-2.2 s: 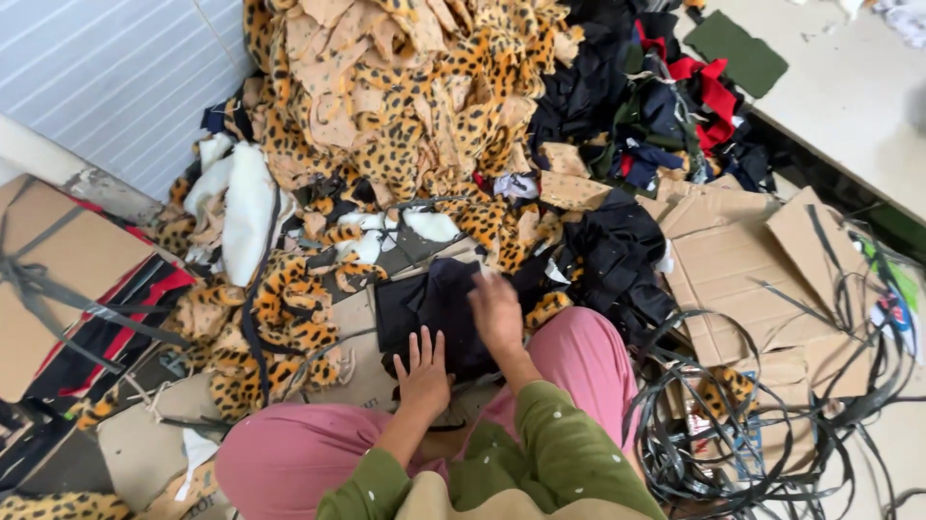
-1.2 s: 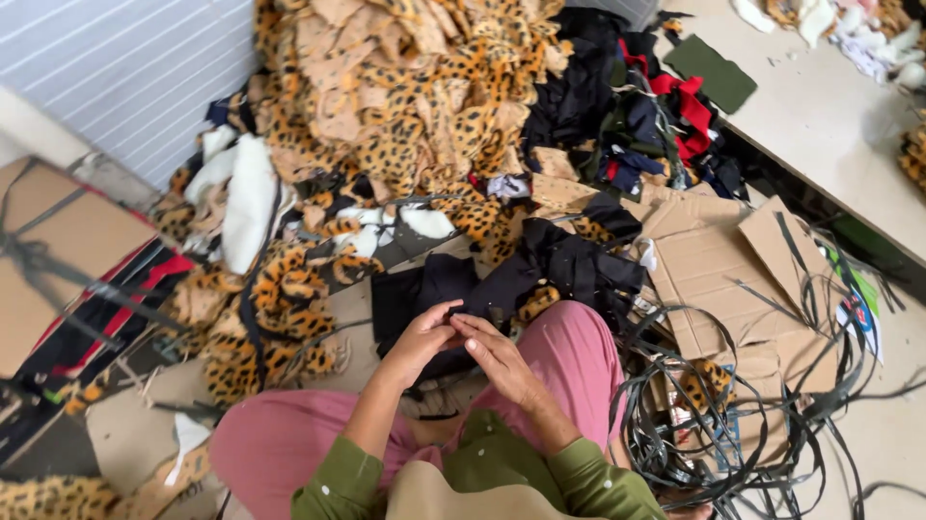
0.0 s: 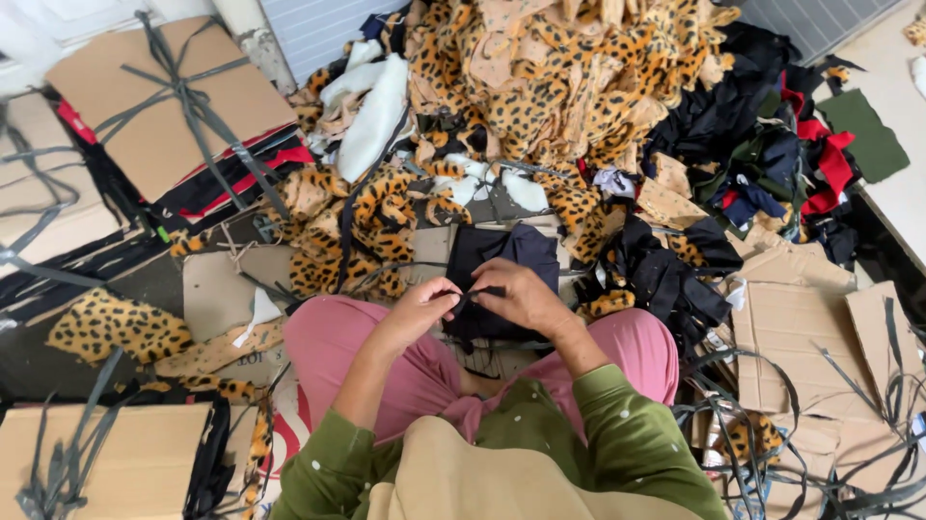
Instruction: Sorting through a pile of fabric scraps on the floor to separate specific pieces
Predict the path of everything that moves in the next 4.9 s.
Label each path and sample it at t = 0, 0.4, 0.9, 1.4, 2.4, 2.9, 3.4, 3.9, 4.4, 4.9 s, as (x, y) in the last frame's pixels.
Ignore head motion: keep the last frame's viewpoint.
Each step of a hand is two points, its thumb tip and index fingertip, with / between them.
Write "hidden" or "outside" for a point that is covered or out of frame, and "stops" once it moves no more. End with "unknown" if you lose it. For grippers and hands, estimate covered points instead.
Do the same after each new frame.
black fabric piece: (475, 312) (468, 307) (470, 299) (468, 319) (482, 312) (485, 343) (495, 301) (512, 260) (482, 239) (497, 252)
left hand: (458, 299)/(460, 293) (452, 299)/(445, 290) (456, 281)/(447, 279) (457, 297)/(469, 287) (483, 321)/(474, 302) (485, 328)/(474, 314) (483, 316)/(482, 301) (484, 258)/(483, 238) (442, 242)/(438, 231) (473, 265)/(468, 239)
right hand: (476, 297)/(474, 289) (478, 276)/(487, 276) (485, 272)/(490, 267) (474, 306)/(480, 306) (497, 268)/(495, 255) (507, 289)/(477, 316) (511, 278)/(516, 275) (533, 259)/(547, 260) (496, 232)/(513, 231) (534, 258)/(547, 255)

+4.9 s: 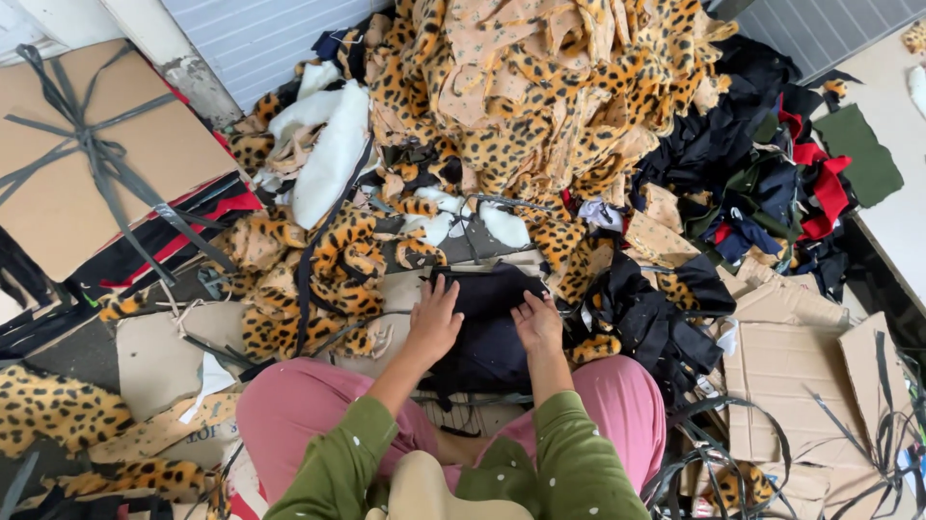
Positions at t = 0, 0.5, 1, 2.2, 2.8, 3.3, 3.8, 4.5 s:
long black fabric strip: hidden hidden hidden (648, 313) (607, 357) (553, 369) (519, 363) (501, 359)
left hand: (462, 314)/(455, 283) (463, 331)/(466, 290) (462, 333)/(466, 295) (579, 382)/(584, 342) (609, 363)/(603, 347) (536, 356)/(535, 347) (491, 357)/(494, 346) (452, 370)/(447, 359)
right hand: (526, 293)/(539, 288) (490, 313)/(496, 283) (473, 310)/(485, 283) (622, 316)/(653, 301) (575, 391)/(581, 384) (606, 350)/(574, 344) (649, 339)/(659, 331) (517, 349)/(506, 330)

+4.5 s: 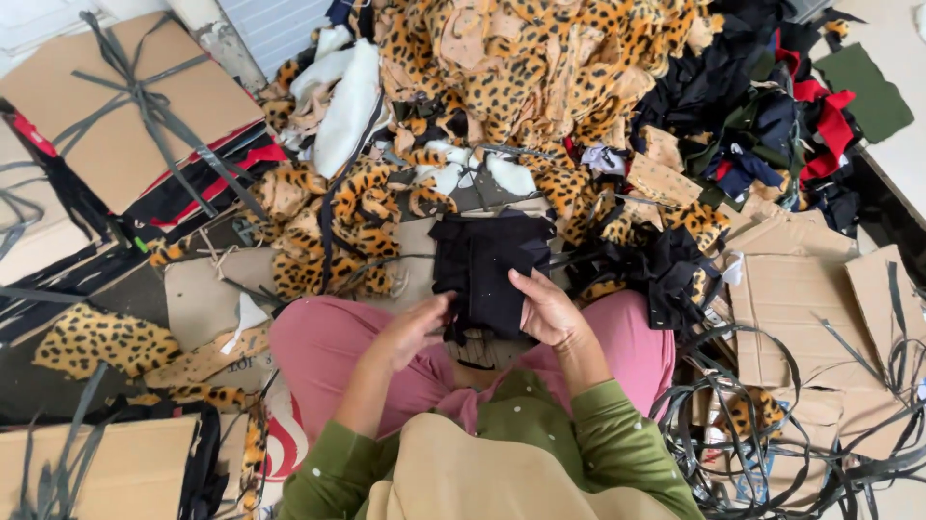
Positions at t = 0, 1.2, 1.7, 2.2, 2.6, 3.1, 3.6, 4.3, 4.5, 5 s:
long black fabric strip: (495, 289) (462, 302) (434, 301) (417, 317) (415, 313) (414, 295) (437, 283) (427, 315) (399, 303) (398, 294)
left hand: (447, 293)/(446, 294) (432, 310)/(436, 299) (418, 316)/(419, 310) (377, 330)/(381, 309) (385, 307)/(390, 284) (322, 295)/(318, 282) (381, 289)/(377, 279) (416, 320)/(417, 292) (377, 307)/(375, 280) (363, 298)/(363, 278)
right hand: (509, 278)/(499, 264) (472, 292)/(487, 242) (434, 351)/(421, 307) (511, 297)/(496, 306) (483, 329)/(457, 287) (588, 267)/(585, 255) (548, 236)/(541, 202) (467, 315)/(440, 279) (527, 298)/(525, 292) (472, 295)/(474, 283)

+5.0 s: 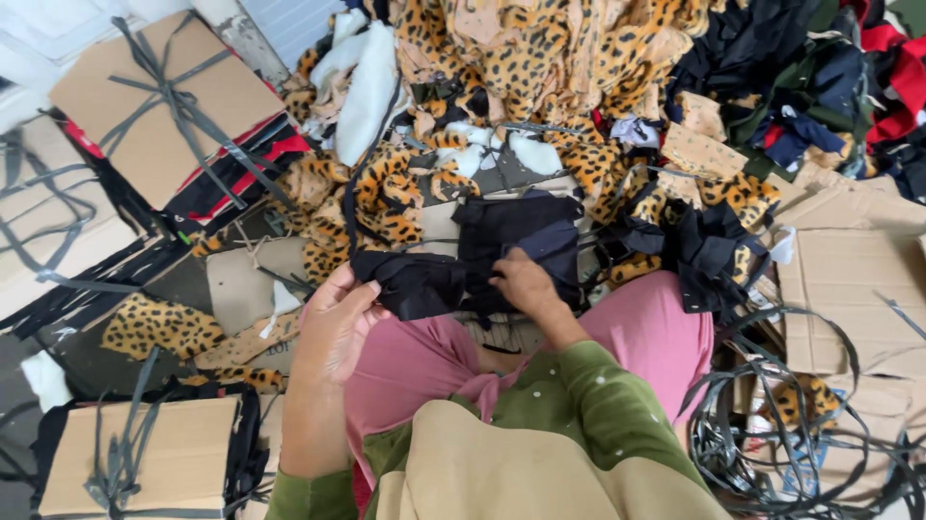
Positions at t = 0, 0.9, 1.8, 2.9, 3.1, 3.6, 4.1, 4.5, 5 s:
long black fabric strip: (415, 283) (446, 278) (478, 231) (508, 235) (508, 235) (508, 235) (508, 235) hidden hidden
dark navy fabric strip: hidden hidden hidden (635, 239) (635, 239) (635, 239) (615, 255) (527, 282) (498, 257)
left hand: (375, 291)/(374, 270) (449, 298)/(447, 273) (454, 270)/(439, 241) (499, 265)/(488, 234) (497, 266)/(491, 240) (495, 267)/(483, 243) (517, 289)/(504, 243) (523, 280)/(533, 256) (498, 254)/(505, 224)
right hand: (490, 282)/(492, 269) (457, 281)/(432, 242) (475, 233)/(477, 234) (496, 247)/(502, 219) (499, 252)/(502, 227) (520, 250)/(519, 223) (559, 267)/(555, 258) (547, 297)/(542, 239) (512, 284)/(516, 277)

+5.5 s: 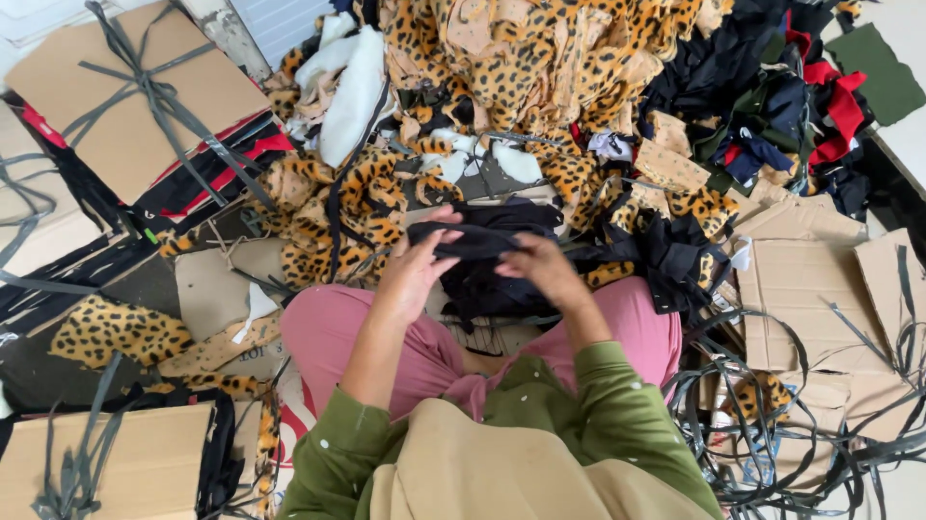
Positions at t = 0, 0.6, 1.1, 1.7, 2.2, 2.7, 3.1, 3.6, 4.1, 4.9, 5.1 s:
dark navy fabric strip: (475, 243) (486, 245) (487, 225) (487, 225) hidden hidden hidden hidden hidden hidden hidden
black fabric band: hidden hidden hidden (610, 247) (610, 247) (586, 251) (514, 278) (485, 280) (493, 235) (485, 221) (489, 213)
left hand: (440, 233)/(448, 209) (419, 258)/(405, 237) (475, 258)/(460, 229) (479, 255)/(469, 227) (487, 274)/(475, 244) (536, 290)/(537, 246) (504, 280)/(515, 266) (436, 253)/(438, 238) (438, 254)/(432, 238) (464, 268)/(447, 230) (464, 285)/(457, 252)
right hand: (503, 257)/(502, 246) (524, 254)/(523, 245) (475, 239)/(482, 212) (480, 244)/(483, 218) (552, 250)/(546, 229) (532, 275)/(528, 265) (534, 284)/(519, 253) (520, 298)/(524, 292) (531, 238)/(541, 215) (480, 249)/(486, 220) (470, 257)/(480, 231)

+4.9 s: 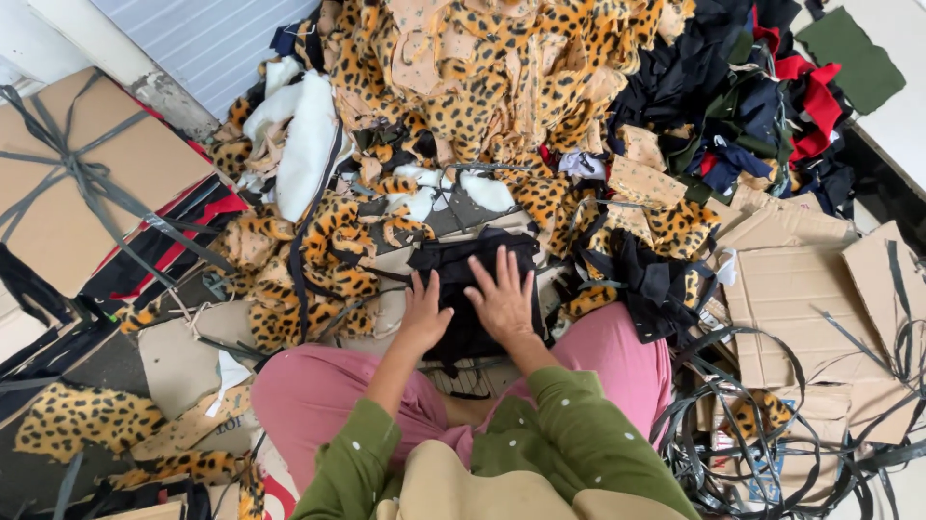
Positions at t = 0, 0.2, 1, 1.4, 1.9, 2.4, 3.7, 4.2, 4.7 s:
small black fabric scrap: hidden hidden hidden hidden hidden hidden (623, 258) (647, 271) (495, 316)
left hand: (452, 309)/(433, 270) (455, 324)/(445, 289) (445, 348)/(443, 316) (446, 350)/(448, 320) (449, 317)/(452, 272) (459, 293)/(451, 256) (518, 323)/(524, 280) (527, 326)/(522, 282) (512, 317)/(505, 288)
right hand: (467, 289)/(471, 258) (457, 298)/(466, 268) (410, 267)/(402, 263) (410, 268)/(405, 261) (484, 265)/(493, 236) (457, 267)/(458, 238) (577, 274)/(590, 252) (652, 284)/(645, 260) (511, 344)/(495, 322)

